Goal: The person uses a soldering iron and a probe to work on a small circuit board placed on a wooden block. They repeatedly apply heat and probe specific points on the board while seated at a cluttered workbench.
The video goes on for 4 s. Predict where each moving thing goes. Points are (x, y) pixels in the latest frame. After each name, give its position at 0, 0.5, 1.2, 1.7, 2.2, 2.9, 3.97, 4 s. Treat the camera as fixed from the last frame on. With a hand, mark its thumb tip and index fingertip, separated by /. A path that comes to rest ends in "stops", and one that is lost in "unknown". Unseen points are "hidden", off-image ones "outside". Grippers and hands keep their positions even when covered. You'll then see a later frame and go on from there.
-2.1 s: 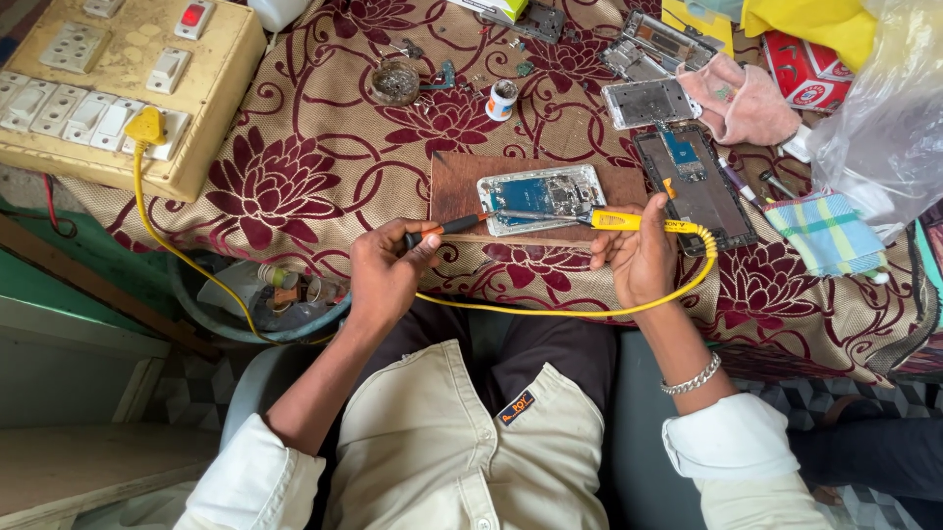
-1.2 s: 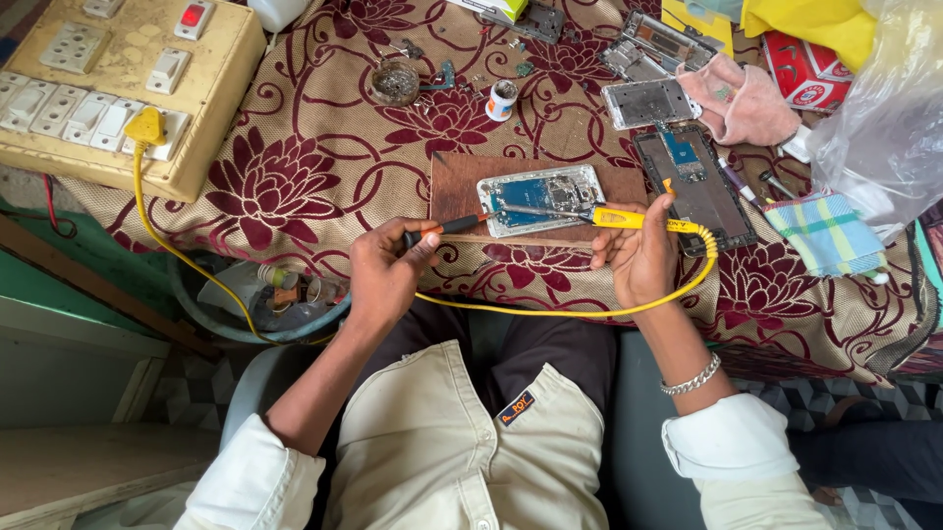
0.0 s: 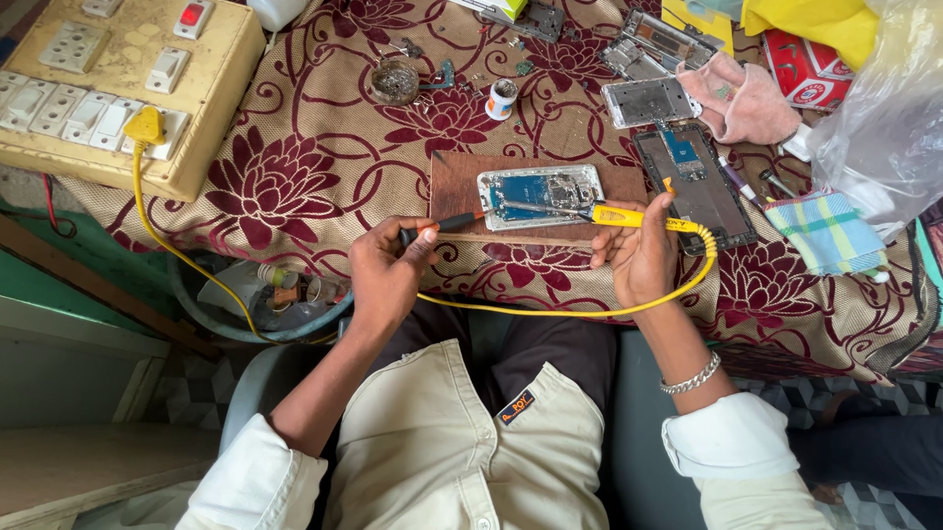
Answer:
yellow soldering iron: (616, 216) (618, 215) (610, 212) (609, 216) (610, 217) (609, 217) (591, 227) (592, 228)
right hand: (676, 190)/(606, 200) (680, 193)/(607, 199) (659, 201)/(601, 193) (655, 199)/(600, 199) (657, 197)/(599, 199) (632, 198)/(602, 204) (607, 211)/(583, 213) (607, 211)/(583, 213)

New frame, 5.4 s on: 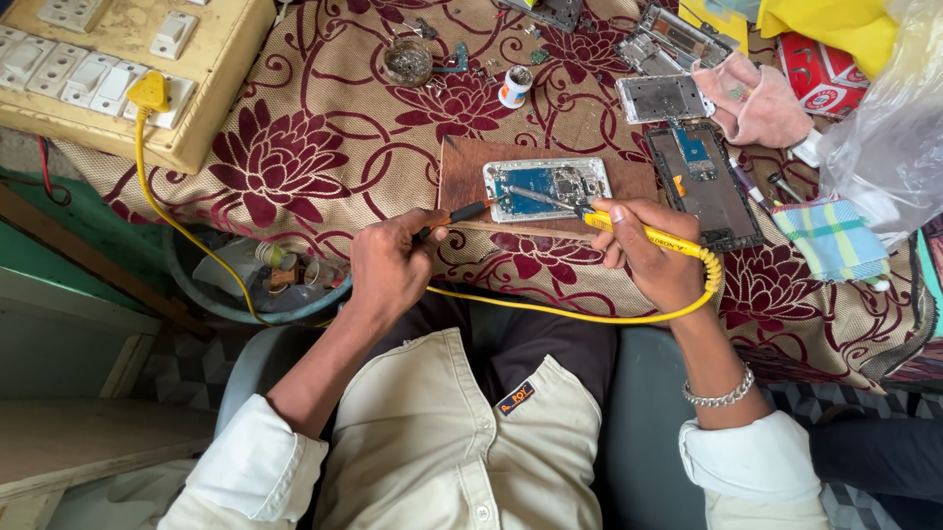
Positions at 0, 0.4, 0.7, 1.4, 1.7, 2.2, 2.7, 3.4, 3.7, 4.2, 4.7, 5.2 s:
right hand: (617, 212)/(595, 204) (597, 229)/(583, 216) (620, 207)/(598, 201) (629, 207)/(605, 203) (628, 207)/(604, 204) (624, 207)/(602, 205) (615, 216)/(598, 209) (621, 215)/(603, 206) (618, 226)/(601, 214) (625, 220)/(606, 216) stops

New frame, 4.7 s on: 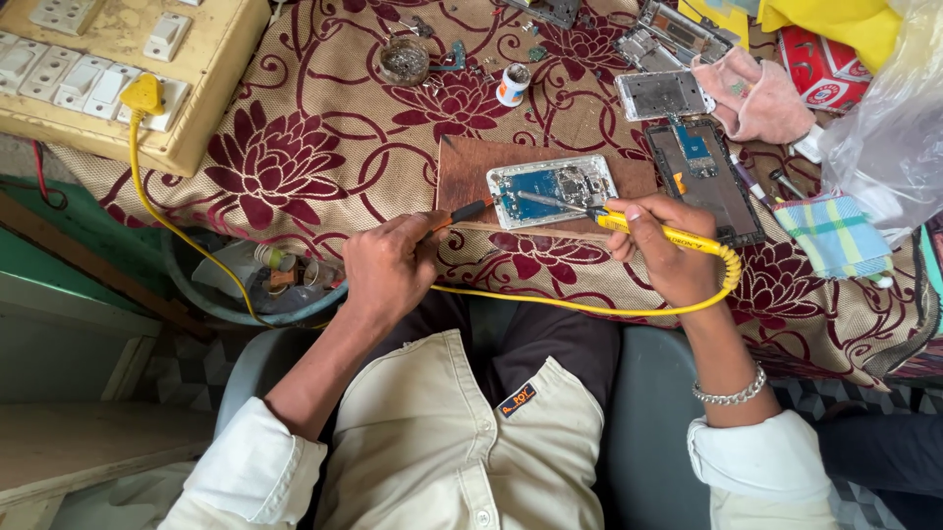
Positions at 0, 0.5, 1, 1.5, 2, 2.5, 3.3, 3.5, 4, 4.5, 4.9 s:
yellow soldering iron: (617, 222) (617, 223) (621, 222) (619, 224) (618, 226) (620, 223) (613, 228) (606, 235) (595, 239) (616, 232) (627, 234)
right hand: (631, 210)/(610, 206) (628, 212)/(609, 208) (633, 213)/(613, 210) (632, 214)/(612, 212) (629, 216)/(611, 214) (636, 211)/(614, 208) (628, 215)/(608, 213) (620, 222)/(601, 220) (606, 227)/(592, 225) (634, 212)/(611, 214) (648, 216)/(625, 216)

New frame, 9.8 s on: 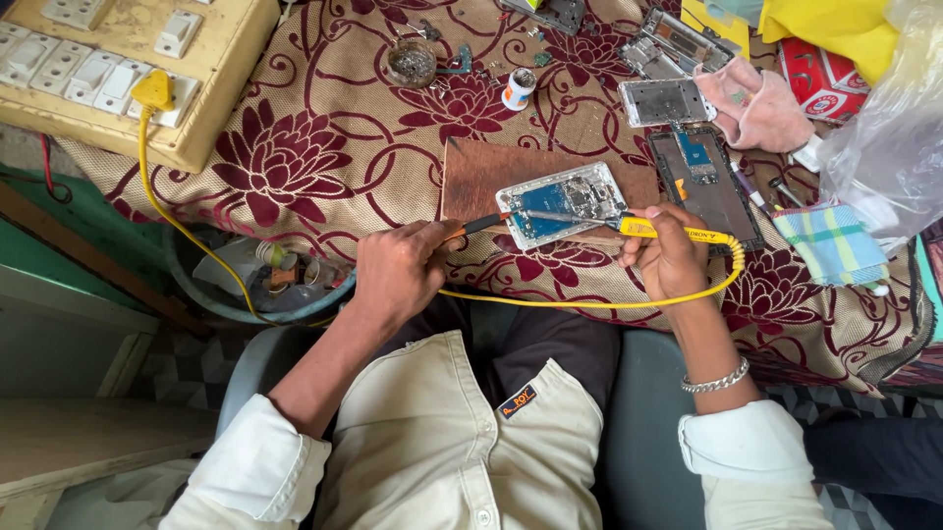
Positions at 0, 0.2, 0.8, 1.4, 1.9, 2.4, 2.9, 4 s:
yellow soldering iron: (641, 227) (641, 229) (636, 234) (642, 233) (640, 237) (630, 246) (621, 248) (616, 247)
right hand: (655, 211)/(635, 216) (656, 210)/(636, 215) (652, 216)/(632, 221) (657, 217)/(639, 223) (655, 220)/(642, 231) (639, 232)/(636, 241) (626, 239)/(626, 243) (621, 236)/(619, 242)

